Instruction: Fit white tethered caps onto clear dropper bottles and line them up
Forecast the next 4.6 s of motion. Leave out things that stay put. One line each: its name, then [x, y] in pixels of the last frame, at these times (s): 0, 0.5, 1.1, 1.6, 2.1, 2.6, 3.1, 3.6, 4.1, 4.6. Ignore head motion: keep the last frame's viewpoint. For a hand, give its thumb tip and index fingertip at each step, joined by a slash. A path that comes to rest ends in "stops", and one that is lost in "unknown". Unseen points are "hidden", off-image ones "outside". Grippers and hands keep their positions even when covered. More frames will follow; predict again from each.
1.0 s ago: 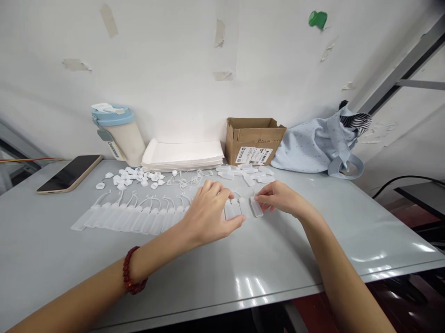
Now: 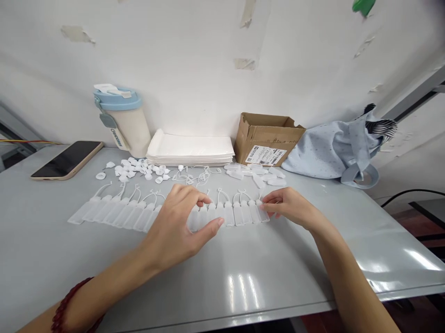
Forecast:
clear dropper bottle: hidden hidden hidden [259, 178] [256, 180] [193, 200] [191, 215] [196, 219] [168, 258] [143, 266]
white tethered cap: hidden hidden hidden [202, 175] [187, 173] [180, 197] [187, 208] [198, 203] [171, 237] [150, 243]
left hand: [218, 217]/[212, 208] [211, 208]/[204, 201] [188, 183]/[190, 183] [200, 179]/[201, 186] [187, 175]/[189, 176] [177, 195]/[181, 197] [182, 205]/[184, 215] [193, 234]/[199, 204] [162, 271]/[172, 239] [135, 287]/[153, 248]
right hand: [262, 207]/[261, 209] [263, 204]/[262, 210] [271, 184]/[268, 184] [258, 180]/[253, 187] [254, 182]/[253, 185] [190, 210]/[192, 193] [188, 226]/[181, 206] [186, 220]/[191, 208] [159, 263]/[153, 246] [159, 273]/[152, 257]

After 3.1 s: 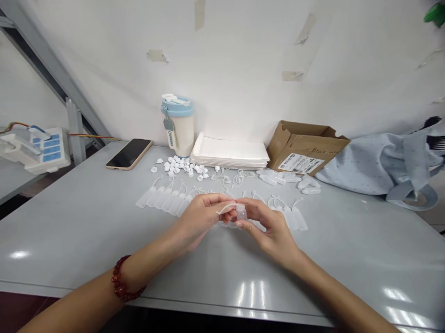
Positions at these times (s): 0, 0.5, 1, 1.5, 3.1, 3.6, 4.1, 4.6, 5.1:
clear dropper bottle: [241, 213] [246, 217] [223, 249] [196, 252] stops
white tethered cap: [236, 205] [246, 202] [224, 230] [202, 232] stops
clear dropper bottle: hidden hidden hidden hidden hidden hidden [270, 179] [277, 180] [254, 205]
white tethered cap: hidden hidden hidden hidden hidden [214, 171] [210, 169] [217, 166] [244, 201]
left hand: [237, 203]/[238, 211] [244, 229]/[251, 203] [218, 257]/[228, 231] [194, 267]/[207, 237] [218, 176]/[219, 178] [213, 177]/[216, 178] [212, 172]/[213, 173] [220, 166]/[217, 163] [243, 197]/[246, 200]
right hand: [239, 221]/[234, 203] [244, 216]/[241, 206] [222, 249]/[213, 235] [214, 259]/[205, 244] unknown

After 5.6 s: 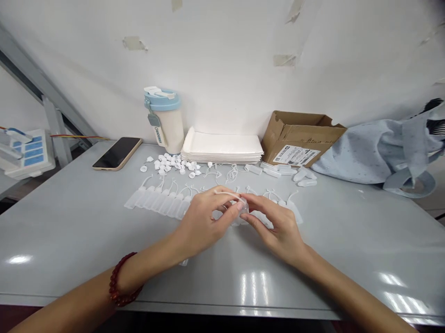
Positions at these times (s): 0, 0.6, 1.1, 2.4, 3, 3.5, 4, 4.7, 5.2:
clear dropper bottle: [243, 208] [242, 215] [243, 218] [193, 252] stops
white tethered cap: [241, 203] [241, 203] [246, 202] [200, 233] stops
white tethered cap: hidden hidden hidden hidden hidden hidden hidden [200, 163] [213, 178]
left hand: [240, 205]/[246, 213] [241, 207]/[243, 207] [243, 228]/[245, 210] [195, 266]/[203, 240] [194, 264]/[201, 238] [187, 226]/[194, 215] [210, 172]/[214, 173] [199, 164]/[203, 165] [212, 180]/[215, 184]
right hand: [246, 215]/[238, 198] [244, 219]/[241, 201] [247, 216]/[241, 204] [208, 269]/[196, 246] [207, 267]/[195, 238] [212, 268]/[199, 237] [296, 171]/[288, 172] [308, 178]/[300, 175] [308, 179]/[301, 175]

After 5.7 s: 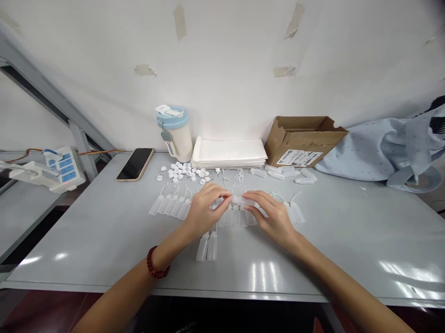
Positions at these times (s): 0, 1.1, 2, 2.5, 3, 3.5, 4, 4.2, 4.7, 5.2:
clear dropper bottle: [241, 201] [243, 211] [236, 231] [223, 250] [219, 249] stops
white tethered cap: [230, 197] [241, 205] [233, 217] [224, 235] stops
left hand: [230, 196]/[233, 200] [241, 208]/[243, 208] [236, 241]/[236, 217] [221, 261]/[226, 238] [217, 259]/[224, 236] [215, 258]/[222, 238] [216, 261]/[222, 237] [219, 262]/[222, 236] [217, 183]/[220, 184] [225, 176]/[227, 178]
right hand: [247, 204]/[241, 199] [244, 217]/[240, 198] [231, 230]/[234, 222] [224, 244]/[222, 243] [224, 246]/[221, 241] [224, 245]/[220, 238] [225, 244]/[221, 237] [225, 245]/[221, 238] [278, 187]/[278, 196] [310, 180]/[301, 177]

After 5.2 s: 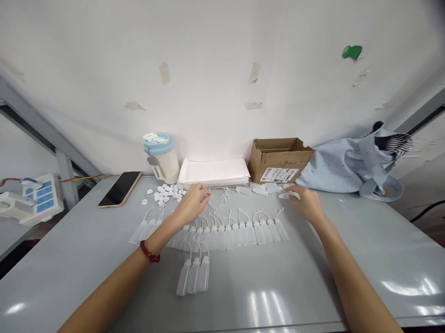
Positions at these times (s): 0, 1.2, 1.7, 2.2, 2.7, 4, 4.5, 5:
clear dropper bottle: [290, 194] [230, 226] [225, 226] [229, 232] [231, 238] [212, 275] stops
white tethered cap: [209, 194] [219, 225] [220, 224] [227, 226] [230, 224] [215, 259] stops
left hand: [209, 196]/[212, 198] [218, 219]/[221, 221] [222, 222]/[224, 226] [225, 226]/[229, 224] [230, 257]/[234, 225] [209, 288]/[215, 265] stops
right hand: [291, 195]/[283, 193] [235, 232]/[226, 218] [237, 235]/[218, 222] [232, 236]/[224, 223] [233, 233]/[225, 225] [211, 268]/[215, 274] stops

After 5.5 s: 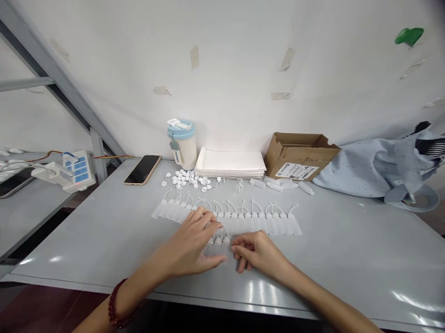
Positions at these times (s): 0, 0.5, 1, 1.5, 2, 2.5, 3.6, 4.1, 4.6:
clear dropper bottle: [306, 188] [306, 189] [306, 190] [302, 187] [307, 191] [253, 205] [252, 210] stops
white tethered cap: hidden hidden hidden [222, 176] [220, 180] [234, 202] [239, 211] stops
left hand: [223, 256]/[225, 232] [227, 193]/[230, 194] [235, 188]/[237, 193] [224, 175]/[222, 179] [221, 183]/[219, 184] [234, 204]/[234, 204] [238, 211]/[239, 212] [240, 215]/[246, 215] [241, 215]/[245, 218]
right hand: [229, 247]/[233, 257] [289, 191]/[286, 194] [304, 192]/[297, 187] [302, 192]/[296, 187] [303, 189]/[300, 189] [254, 211]/[254, 199] [257, 208]/[264, 214] stops

